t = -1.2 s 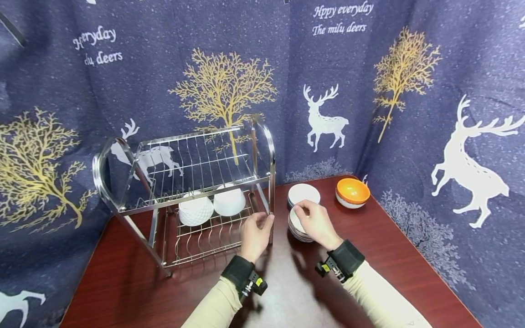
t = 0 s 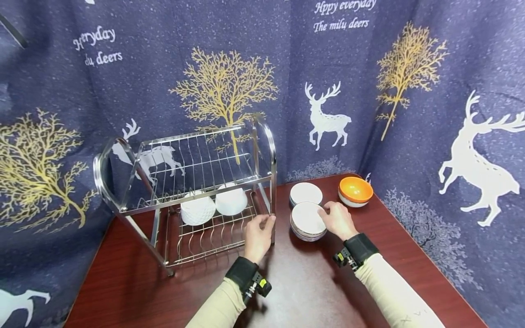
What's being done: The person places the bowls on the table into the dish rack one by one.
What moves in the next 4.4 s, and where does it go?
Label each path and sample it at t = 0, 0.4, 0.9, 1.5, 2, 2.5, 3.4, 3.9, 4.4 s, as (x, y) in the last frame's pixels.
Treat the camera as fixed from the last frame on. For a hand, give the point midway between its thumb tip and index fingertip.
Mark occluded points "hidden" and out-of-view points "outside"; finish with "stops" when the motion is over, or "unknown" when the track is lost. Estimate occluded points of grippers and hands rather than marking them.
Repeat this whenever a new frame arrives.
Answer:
white ceramic bowl: (308, 220) (308, 219) (307, 218) (306, 218) (307, 215) (301, 219) (284, 240) (277, 242) (270, 244)
left hand: (271, 217) (272, 217) (272, 217) (271, 218) (271, 218) (270, 219) (267, 237) (263, 242) (257, 243)
right hand: (322, 210) (322, 211) (321, 206) (321, 205) (322, 200) (317, 202) (297, 221) (291, 223) (284, 224)

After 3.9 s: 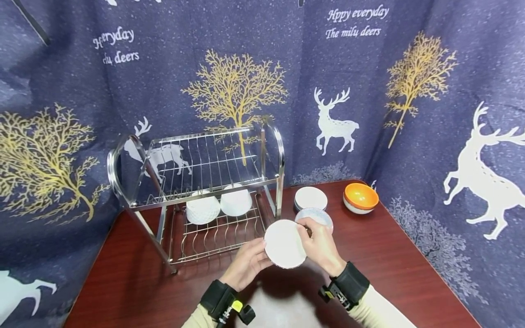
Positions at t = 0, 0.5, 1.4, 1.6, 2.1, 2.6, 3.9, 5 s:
white ceramic bowl: (285, 243) (279, 244) (245, 222) (243, 222) (242, 221) (247, 219) stops
left hand: (269, 243) (262, 245) (234, 225) (236, 224) (242, 225) (249, 225) (251, 223) (272, 219)
right hand: (296, 226) (290, 226) (277, 219) stops

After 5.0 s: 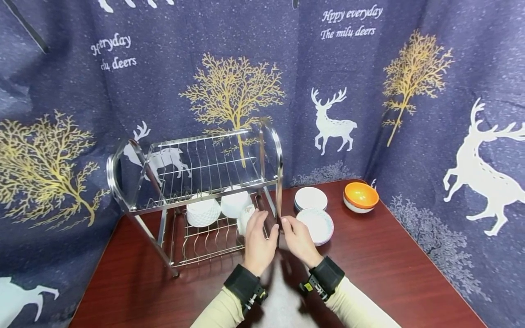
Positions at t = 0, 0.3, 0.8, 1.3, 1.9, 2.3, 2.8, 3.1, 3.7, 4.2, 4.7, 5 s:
pale blue bowl with pink rim: (315, 225) (315, 225) (315, 225) (315, 225) (315, 225) (313, 226) (313, 225) (314, 224) (315, 216) (306, 224) (298, 235) (290, 240)
left hand: (271, 219) (273, 220) (276, 220) (276, 220) (275, 220) (275, 220) (275, 219) (275, 219) (276, 219) (274, 221) (274, 233) (276, 242)
right hand: (280, 221) (281, 222) (284, 223) (300, 215) (324, 215) (328, 219) (328, 215) (327, 214) (330, 207) (320, 212) (309, 221) (301, 224)

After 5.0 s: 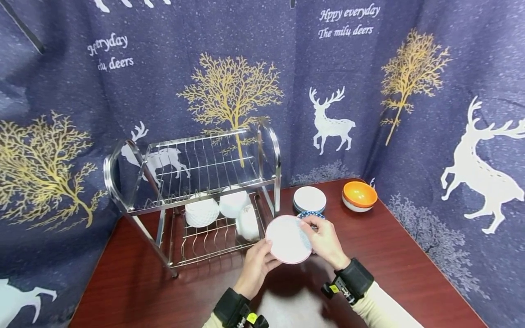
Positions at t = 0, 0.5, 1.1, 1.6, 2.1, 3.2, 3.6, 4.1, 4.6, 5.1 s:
pale blue bowl with pink rim: (289, 240) (279, 240) (263, 234) (242, 227) (226, 217) (231, 224) (235, 223) stops
left hand: (274, 242) (264, 243) (246, 239) (226, 234) (212, 228) (233, 232) (236, 231) stops
right hand: (299, 224) (290, 225) (283, 218) (276, 218) stops

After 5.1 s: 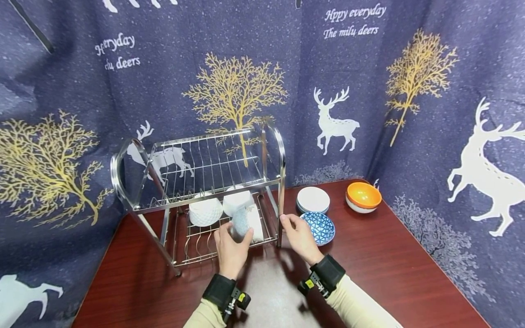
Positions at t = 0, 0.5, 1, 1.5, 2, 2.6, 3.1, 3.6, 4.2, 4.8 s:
left hand: (240, 228) (244, 222) (261, 219) (277, 221) stops
right hand: (280, 219) (279, 219) (280, 219) (285, 217) (289, 216) (309, 211) (324, 214) (329, 222) stops

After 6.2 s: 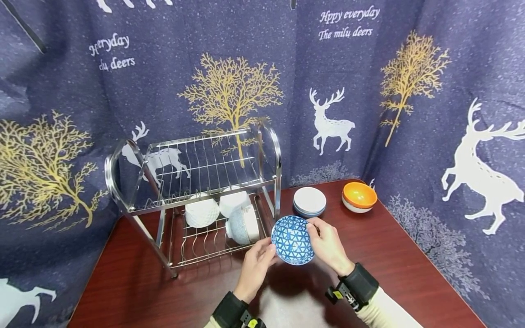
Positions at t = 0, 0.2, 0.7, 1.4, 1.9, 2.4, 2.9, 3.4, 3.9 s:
blue patterned bowl with red-patterned outside: (294, 240) (290, 241) (283, 244) (261, 240) (240, 230) (224, 222) (212, 222) (215, 226) (219, 228)
left hand: (274, 244) (273, 245) (268, 247) (246, 243) (223, 235) (209, 230) (204, 229) (212, 232) (220, 232)
right hand: (305, 225) (301, 226) (293, 228) (284, 222) (278, 219) stops

